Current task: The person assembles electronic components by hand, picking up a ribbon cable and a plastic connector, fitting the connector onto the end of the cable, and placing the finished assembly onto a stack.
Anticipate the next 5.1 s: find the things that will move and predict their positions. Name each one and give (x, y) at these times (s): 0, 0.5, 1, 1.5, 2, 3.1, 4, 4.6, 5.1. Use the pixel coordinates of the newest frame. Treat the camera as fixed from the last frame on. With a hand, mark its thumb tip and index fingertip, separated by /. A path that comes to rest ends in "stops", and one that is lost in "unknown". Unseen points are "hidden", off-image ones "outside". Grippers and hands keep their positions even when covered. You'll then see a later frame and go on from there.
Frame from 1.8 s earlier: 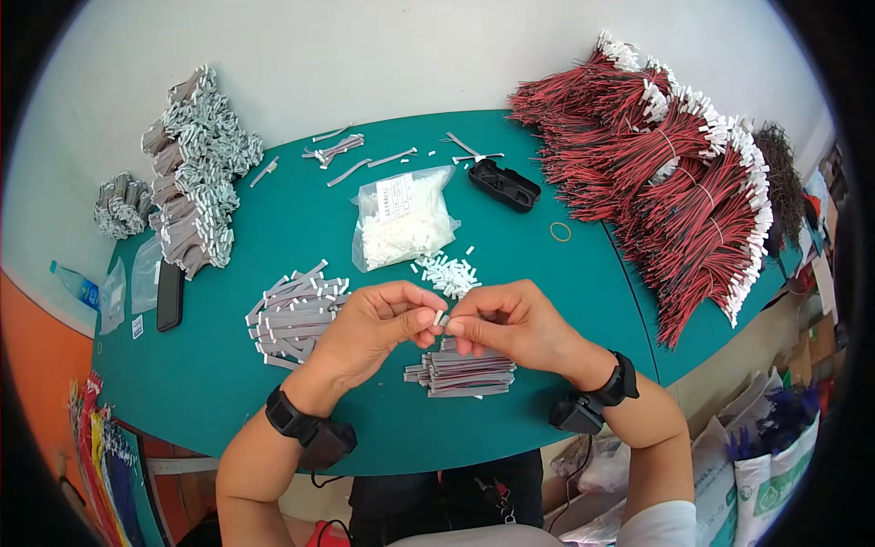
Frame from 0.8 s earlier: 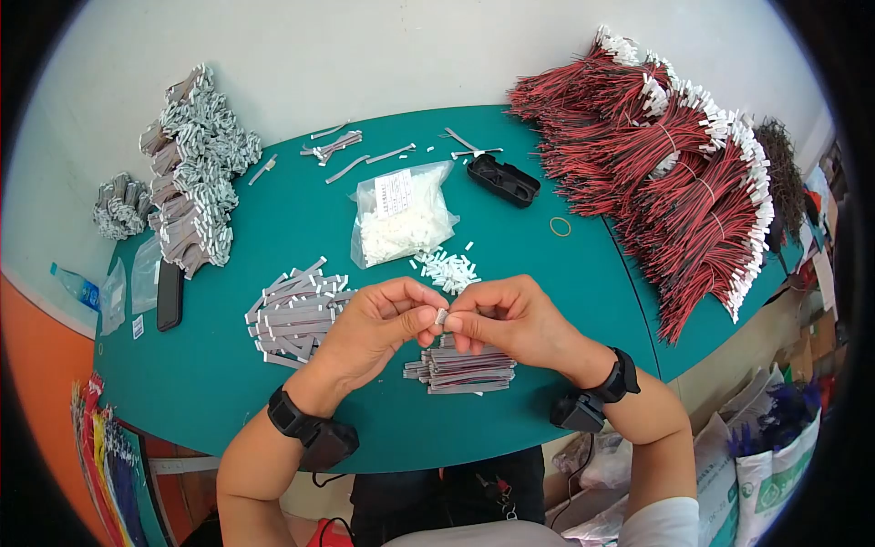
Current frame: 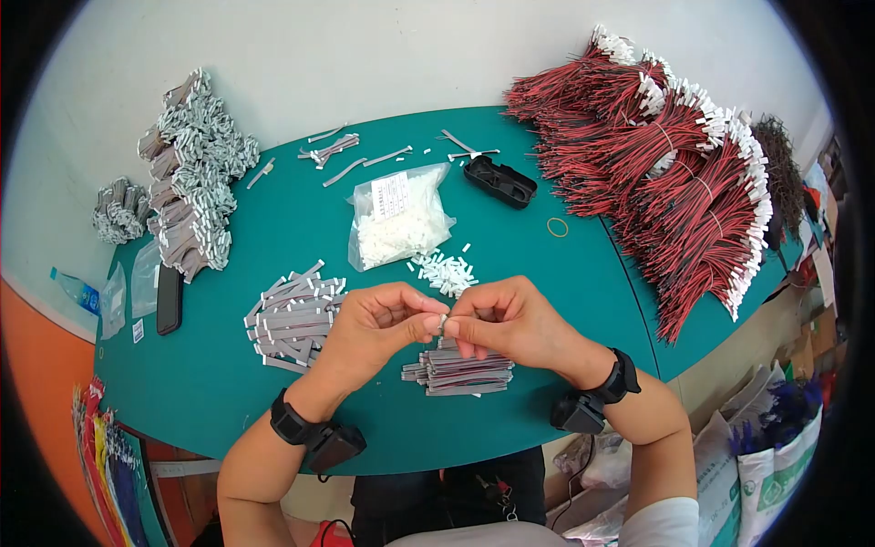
small white plastic connector: (443, 323) (439, 313) (437, 324) hidden hidden (479, 353) hidden hidden hidden
left hand: (437, 323)/(439, 313) (425, 297)/(436, 303) (434, 318)/(419, 339) (437, 314)/(423, 342) (437, 318)/(427, 332) (440, 311)/(441, 294) (432, 308)/(435, 307) stops
right hand: (449, 325)/(454, 341) (448, 320)/(451, 333) (446, 333)/(450, 349) (445, 332)/(454, 346) (444, 328)/(443, 344) (457, 298)/(453, 309) (446, 316)/(444, 330) (442, 320)/(439, 336) (443, 322)/(437, 334)

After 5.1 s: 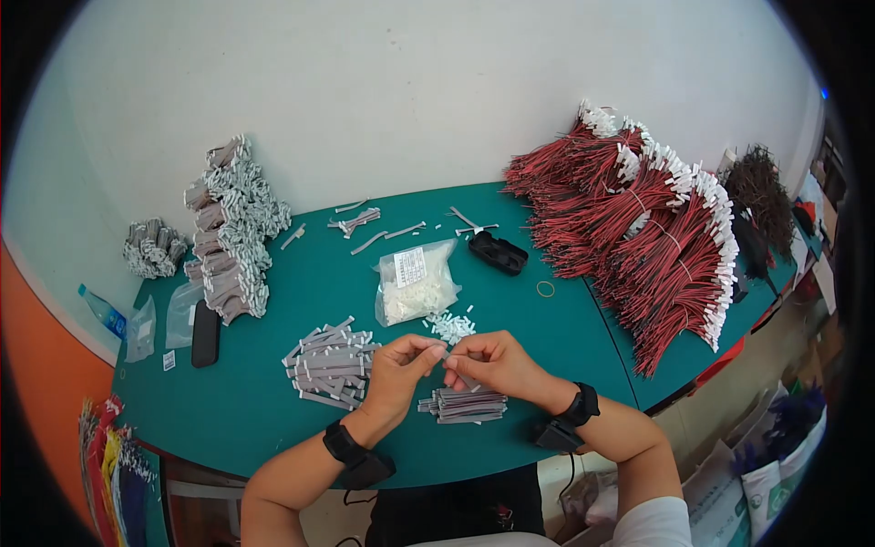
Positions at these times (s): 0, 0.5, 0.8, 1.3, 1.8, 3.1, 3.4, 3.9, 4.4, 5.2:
grey ribbon cable: (458, 366) (466, 362) (463, 364) (462, 364) (462, 363) (484, 312) (490, 306) (486, 311) (471, 323) (464, 332)
left hand: (439, 350)/(441, 348) (445, 352)/(453, 344) (443, 351)/(449, 343) (442, 351)/(443, 350) (442, 350)/(444, 346) (437, 325)/(443, 317) (469, 338)/(473, 325) (455, 359)/(463, 336) (419, 359)/(421, 351) (420, 360)/(419, 352)
right hand: (451, 361)/(447, 370) (457, 349)/(452, 357) (455, 351)/(448, 356) (455, 350)/(448, 356) (455, 350)/(448, 356) (488, 314)/(481, 321) (495, 309)/(489, 320) (489, 313)/(483, 323) (475, 324)/(471, 334) (468, 334)/(464, 342)

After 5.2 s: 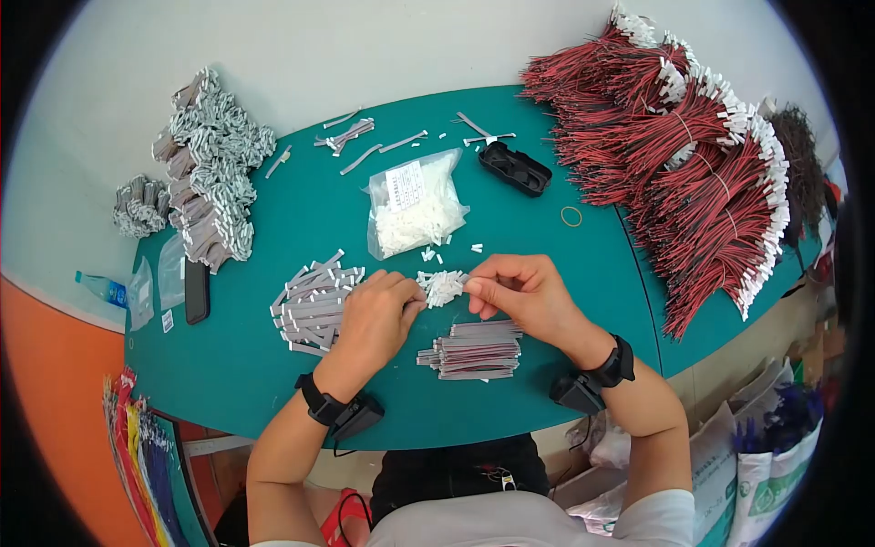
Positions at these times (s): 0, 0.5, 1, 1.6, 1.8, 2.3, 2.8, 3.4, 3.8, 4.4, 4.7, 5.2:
grey ribbon cable: (469, 280) (460, 292) (456, 297) (451, 313) (451, 314) (452, 314) (453, 315) (453, 314) (455, 317) (455, 314) (457, 309) (458, 318)
left hand: (417, 306)/(416, 298) (446, 310)/(446, 303) (434, 312)/(440, 302) (427, 305)/(436, 296) (429, 308)/(438, 299) (429, 309)/(439, 301) (430, 312)/(441, 303) (430, 312)/(441, 303) (435, 317)/(441, 306) (438, 319)/(442, 305) stops
right hand: (474, 284)/(469, 293) (463, 298)/(455, 303) (456, 301)/(448, 305) (450, 315)/(447, 323) (450, 317)/(447, 323) (450, 318)/(448, 324) (449, 318)/(447, 325) (450, 315)/(449, 325) (450, 318)/(451, 329) (450, 316)/(458, 330) (453, 311)/(460, 325) (453, 319)/(459, 335)

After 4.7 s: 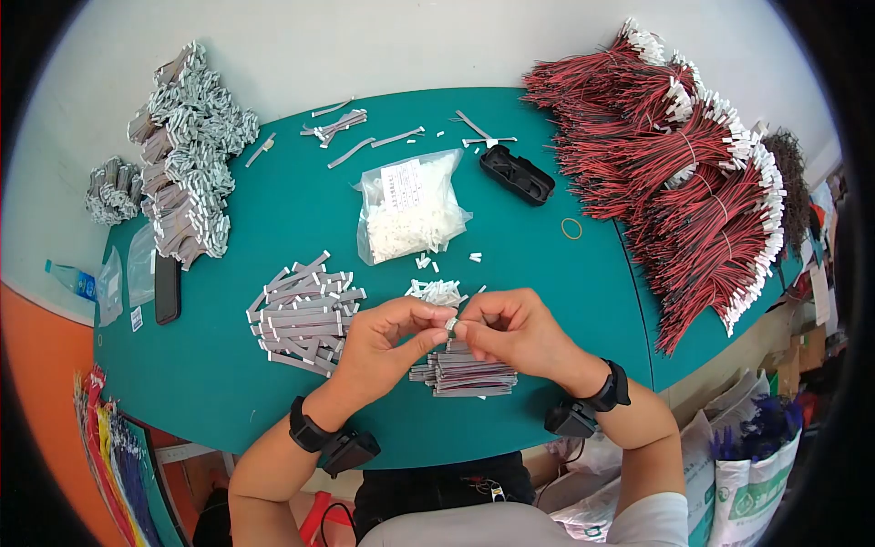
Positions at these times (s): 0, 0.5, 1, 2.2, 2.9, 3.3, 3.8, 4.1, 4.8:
grey ribbon cable: (458, 324) (458, 334) (455, 325) (452, 341) (441, 321) (430, 317) (327, 325) (324, 325) hidden
grey ribbon cable: hidden hidden hidden hidden hidden (489, 353) (480, 350) (475, 349) (476, 306)
left hand: (440, 336)/(447, 317) (440, 342)/(447, 325) (438, 332)/(445, 317) (440, 334)/(431, 343) (420, 311)/(417, 319) (395, 296)/(389, 308) (279, 306)/(285, 307) (273, 314)/(274, 306) (470, 308)/(466, 301)
right hand: (459, 330)/(466, 344) (459, 337)/(464, 354) (456, 331)/(458, 345) (454, 348)/(471, 365) (464, 328)/(471, 350) (474, 333)/(483, 356) (486, 348)/(490, 338) (486, 348)/(493, 340) (485, 316)/(487, 321)

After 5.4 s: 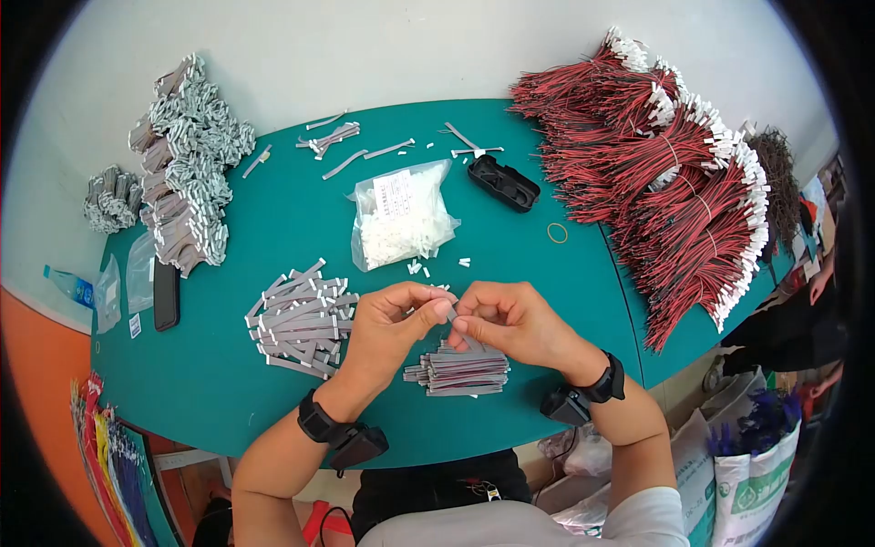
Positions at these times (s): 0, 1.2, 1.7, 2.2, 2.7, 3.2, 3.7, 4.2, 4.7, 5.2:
grey ribbon cable: (454, 316) (460, 293) (459, 297) (457, 303) (453, 308) (451, 315) (452, 316) stops
left hand: (445, 306)/(449, 298) (420, 321)/(411, 310) (420, 323)/(417, 317) (445, 321)/(444, 312) (434, 308)/(439, 301) (435, 310)/(444, 303) (437, 313)/(447, 305) (439, 315)/(448, 308) stops
right hand: (461, 322)/(462, 328) (467, 297)/(461, 306) (465, 302)/(459, 312) (466, 306)/(455, 314) (462, 315)/(455, 323) unknown

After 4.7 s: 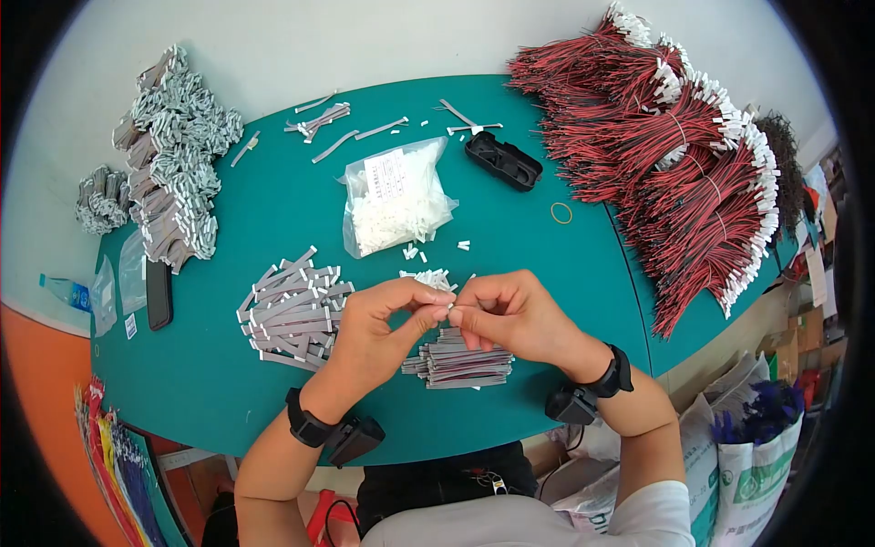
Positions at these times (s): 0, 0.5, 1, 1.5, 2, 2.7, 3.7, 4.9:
grey ribbon cable: (457, 308) (457, 304) (456, 304) (452, 309) (451, 318) (450, 319) (482, 288) (459, 314)
small white plastic connector: (450, 306) (450, 304) (449, 306) (445, 308) hidden hidden (476, 335) (480, 345)
left hand: (442, 310)/(446, 300) (441, 310)/(447, 297) (443, 309)/(447, 299) (439, 306)/(429, 316) (445, 310)/(432, 329) (443, 310)/(427, 324) (461, 330)/(456, 319) (437, 300)/(433, 299)
right hand: (455, 315)/(461, 331) (456, 308)/(465, 326) (455, 310)/(464, 328) (453, 316)/(457, 328) (451, 325)/(461, 340) (448, 330)/(461, 346) (479, 274)/(476, 279) (454, 306)/(452, 310)

